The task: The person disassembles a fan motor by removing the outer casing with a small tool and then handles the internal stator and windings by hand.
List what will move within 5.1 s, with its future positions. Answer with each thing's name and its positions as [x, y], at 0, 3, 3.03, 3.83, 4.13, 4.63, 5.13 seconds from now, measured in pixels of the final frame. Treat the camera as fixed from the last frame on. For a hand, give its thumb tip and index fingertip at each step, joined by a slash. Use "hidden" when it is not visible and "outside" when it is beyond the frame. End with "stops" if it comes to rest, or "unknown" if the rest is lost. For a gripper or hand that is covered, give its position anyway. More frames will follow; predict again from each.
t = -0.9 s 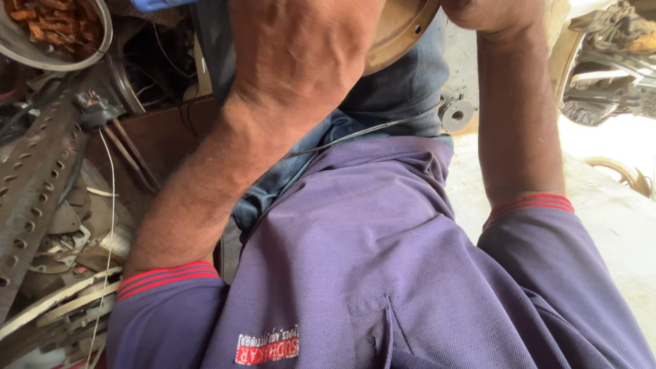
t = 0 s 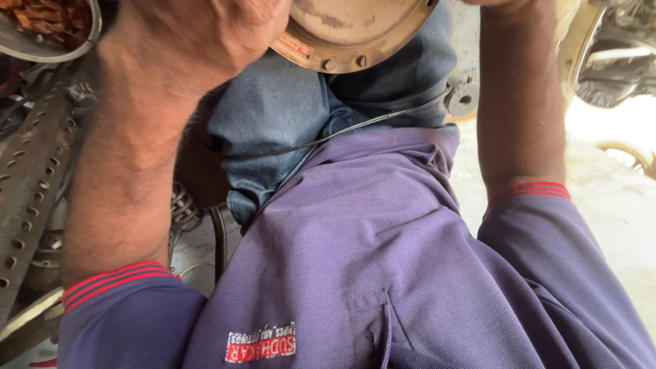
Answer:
blue-handled screwdriver: hidden outside [138, 3] hidden hidden hidden hidden
tan round motor cover: hidden outside outside outside outside [332, 0] outside

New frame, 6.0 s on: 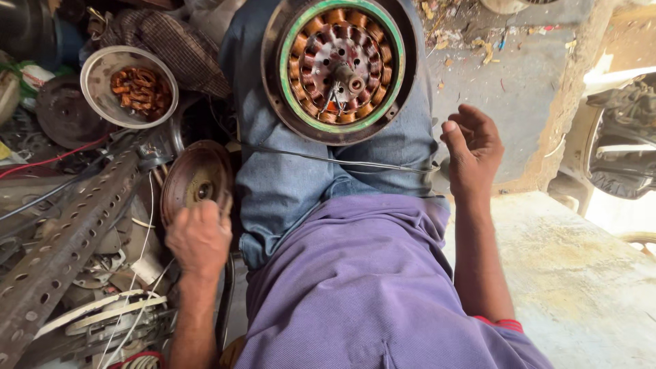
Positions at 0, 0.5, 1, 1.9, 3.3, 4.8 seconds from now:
tan round motor cover: [199, 188] [196, 201] [198, 199] [202, 193] stops
green-rimmed rotor ring: [341, 64] [341, 64] [343, 81] [400, 166] [393, 173] hidden
motor housing with copper-wound stator and shaft: [340, 68] [340, 68] [342, 83] [398, 169] [391, 170] [377, 162]
left hand: [220, 212]/[212, 218] [221, 238]/[225, 226] outside [373, 109]/[389, 100] [379, 242]/[431, 156] unknown
right hand: [449, 125]/[462, 109] [377, 169]/[381, 142] [409, 126]/[351, 132] [462, 189]/[414, 200] [444, 191]/[393, 200] [435, 180]/[391, 199]

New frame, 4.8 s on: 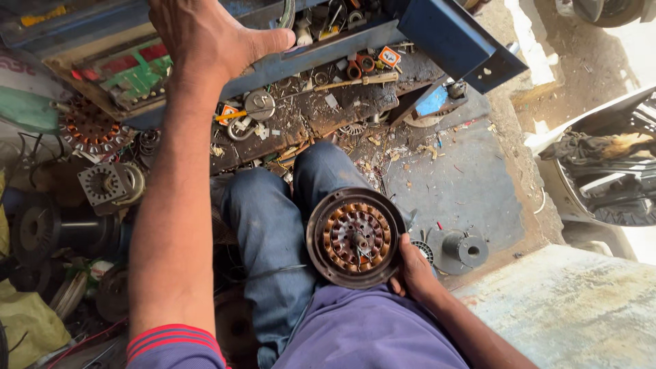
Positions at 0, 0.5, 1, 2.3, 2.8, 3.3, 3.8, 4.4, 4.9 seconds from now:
motor housing with copper-wound stator and shaft: [357, 238] [356, 240] [356, 243] [353, 232] [347, 238] [353, 239] [350, 236] [342, 239] [341, 237]
right hand: [406, 234]/[382, 264] [407, 236]/[380, 265] [406, 240]/[396, 282] [397, 232]/[362, 248] [381, 233]/[355, 245] [379, 228]/[347, 242] [377, 228]/[353, 247] [374, 231]/[350, 258] [376, 232]/[353, 258]

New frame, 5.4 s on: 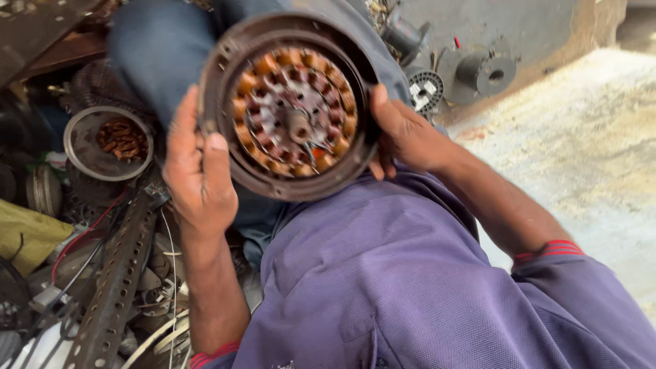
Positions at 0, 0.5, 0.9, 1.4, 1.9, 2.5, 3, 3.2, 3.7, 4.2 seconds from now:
motor housing with copper-wound stator and shaft: [292, 109] [233, 81] [206, 92] [220, 102] [235, 110] [248, 113] [249, 103] [245, 102] [235, 86] [227, 89]
left hand: [214, 136]/[195, 93] [159, 107]/[134, 76] [164, 106]/[137, 75] [168, 112]/[143, 79] [180, 118]/[158, 85] [182, 123]/[162, 90] [181, 118]/[162, 87] [179, 119]/[162, 87] [167, 112]/[142, 82] [162, 116]/[139, 85]
right hand: [382, 91]/[352, 141] [288, 86]/[307, 55] [216, 120]/[185, 93] [230, 123]/[225, 87] [238, 136]/[218, 114] [321, 131]/[329, 94] [317, 129]/[323, 118] [316, 129]/[321, 118] [317, 110]/[321, 98] [311, 112]/[315, 100]

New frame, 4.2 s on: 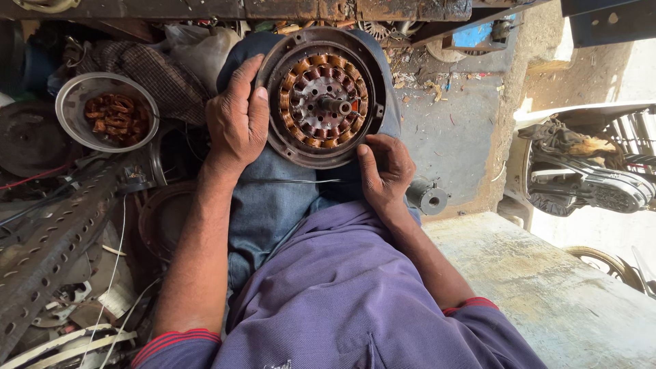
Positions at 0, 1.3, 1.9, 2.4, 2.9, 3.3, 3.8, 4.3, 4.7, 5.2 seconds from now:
left hand: [258, 88]/[258, 57] [255, 90]/[256, 60] [257, 89]/[257, 57] [258, 92]/[256, 58] [256, 90]/[254, 60] [258, 84]/[257, 52] [259, 85]/[256, 52] [261, 87]/[258, 50] [259, 88]/[259, 57] [344, 133]/[338, 99]
right hand: [363, 146]/[370, 140] [362, 146]/[369, 139] [359, 147]/[366, 130] [362, 142]/[372, 117] [361, 131]/[375, 96] [367, 134]/[379, 106] [369, 118]/[387, 76] [366, 135]/[385, 107] [366, 136]/[379, 113] [361, 138]/[374, 114]

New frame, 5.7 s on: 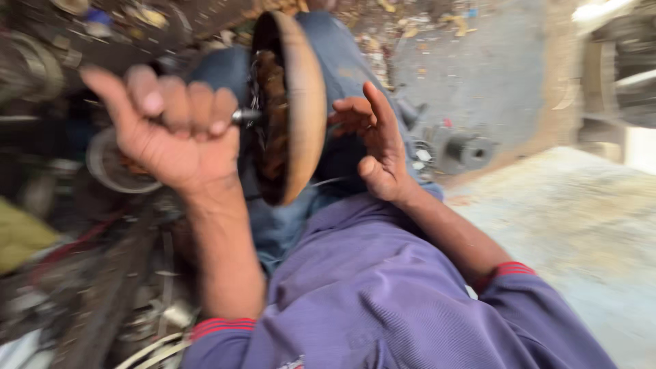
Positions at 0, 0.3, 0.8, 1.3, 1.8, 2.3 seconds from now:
motor housing with copper-wound stator and shaft: [287, 109] [253, 124] [297, 101] [301, 117] [308, 116] [307, 118]
left hand: [103, 87]/[169, 118] [69, 117]/[127, 147] [243, 85]/[294, 119] [219, 80]/[231, 68] [252, 84]/[247, 71] [250, 83]/[244, 71]
right hand: [355, 168]/[362, 85] [322, 178]/[277, 75] [357, 68]/[306, 75] [358, 85]/[316, 89] stops

